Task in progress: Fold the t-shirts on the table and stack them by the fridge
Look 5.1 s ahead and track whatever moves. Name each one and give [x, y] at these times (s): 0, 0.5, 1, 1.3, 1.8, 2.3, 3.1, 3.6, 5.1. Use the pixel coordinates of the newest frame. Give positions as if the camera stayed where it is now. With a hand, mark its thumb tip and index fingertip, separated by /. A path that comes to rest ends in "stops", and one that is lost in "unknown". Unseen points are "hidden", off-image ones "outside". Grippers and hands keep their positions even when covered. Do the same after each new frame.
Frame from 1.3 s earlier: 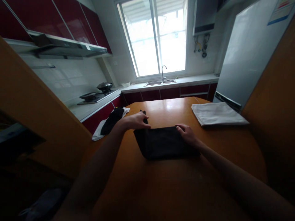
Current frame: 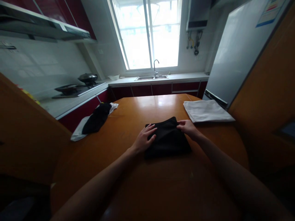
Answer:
plain black t-shirt: [167, 138] [168, 138] [167, 139] [166, 139] [166, 139] [166, 139] [167, 137] [167, 137] [202, 98]
left hand: [155, 135]/[157, 128] [159, 139]/[160, 130] [160, 141]/[160, 131] [163, 143]/[164, 132] [167, 150]/[166, 134] [159, 138]/[156, 128] [172, 153]/[175, 141] unknown
right hand: [177, 128]/[174, 124] [179, 129]/[176, 126] [171, 128]/[171, 120] [168, 133]/[170, 124] [169, 132]/[174, 123] [171, 130]/[177, 122] [178, 128]/[181, 131] [176, 130]/[180, 132] [204, 82]/[204, 80]

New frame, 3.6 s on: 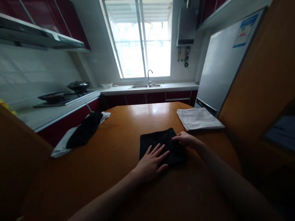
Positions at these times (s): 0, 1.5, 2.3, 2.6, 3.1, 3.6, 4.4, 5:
plain black t-shirt: [163, 147] [194, 107] [199, 117] stops
right hand: [172, 139]/[176, 142] [195, 92]/[195, 91] [206, 111]/[206, 109] [204, 108]/[204, 105] [199, 108]/[200, 105] [206, 109]/[208, 106] [150, 135]/[151, 130] [150, 136]/[151, 131]

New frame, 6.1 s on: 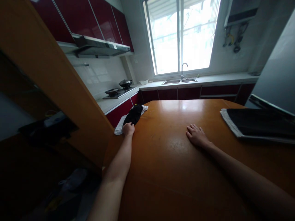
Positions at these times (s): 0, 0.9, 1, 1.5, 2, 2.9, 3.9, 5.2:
black t-shirt with LIFE print: [133, 115] [143, 116] [143, 116] [143, 115] [172, 117] [177, 119] [177, 124] [186, 135]
left hand: [133, 124]/[132, 123] [139, 121]/[140, 118] [139, 124]/[138, 121] [136, 124]/[136, 122] [135, 124]/[135, 123] [157, 122]/[159, 117] [164, 128]/[166, 128] [164, 125]/[166, 125]

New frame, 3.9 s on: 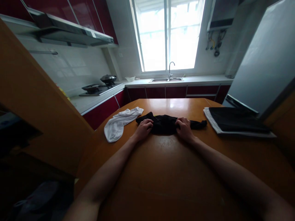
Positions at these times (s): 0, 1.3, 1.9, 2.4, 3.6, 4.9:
black t-shirt with LIFE print: [165, 124] [173, 135] [169, 139] [171, 144] [162, 144] [154, 148]
left hand: [151, 128]/[153, 128] [151, 126]/[153, 126] [148, 136]/[147, 134] [163, 126]/[159, 123] [135, 129]/[138, 127] unknown
right hand: [179, 128]/[175, 126] [158, 159]/[161, 164] [170, 150]/[167, 139] [173, 143]/[172, 134] [182, 142]/[183, 135] [182, 129]/[189, 124]

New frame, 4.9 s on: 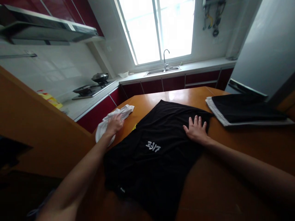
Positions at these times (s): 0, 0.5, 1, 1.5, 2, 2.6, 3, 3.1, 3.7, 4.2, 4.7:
black t-shirt with LIFE print: [155, 149] [156, 147] [164, 144] [167, 139] [166, 137] [166, 141] [167, 144] [166, 145] [167, 147] [170, 160] [170, 160]
right hand: [184, 125]/[191, 118] [182, 123]/[187, 116] [179, 109]/[183, 104] [181, 103]/[182, 101] [181, 148]/[176, 147] [232, 140]/[228, 144] [240, 155]/[227, 152] [200, 180]/[189, 171] [194, 188]/[193, 192] [203, 184]/[195, 181] [216, 141]/[216, 130]

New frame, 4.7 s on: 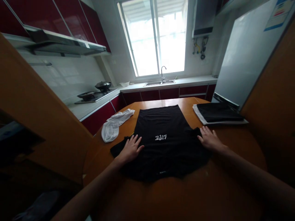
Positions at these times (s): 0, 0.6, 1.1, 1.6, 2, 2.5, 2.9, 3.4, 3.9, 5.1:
black t-shirt with LIFE print: [162, 139] [162, 139] [162, 139] [162, 139] [162, 139] [162, 139] [162, 139] [162, 139] [162, 140] [164, 146]
left hand: [144, 145]/[143, 136] [164, 150]/[164, 138] [163, 171]/[166, 143] [165, 160]/[167, 142] [157, 142]/[154, 134] [151, 139]/[146, 132] [155, 141]/[153, 133] [151, 120]/[152, 117] [148, 111]/[148, 112] [164, 115]/[163, 112]
right hand: [197, 134]/[198, 128] [168, 151]/[167, 138] [170, 171]/[165, 144] [169, 156]/[167, 141] [174, 144]/[176, 134] [179, 139]/[182, 131] [177, 141]/[179, 132] [175, 120]/[174, 115] [175, 109]/[175, 108] [165, 112]/[166, 109]

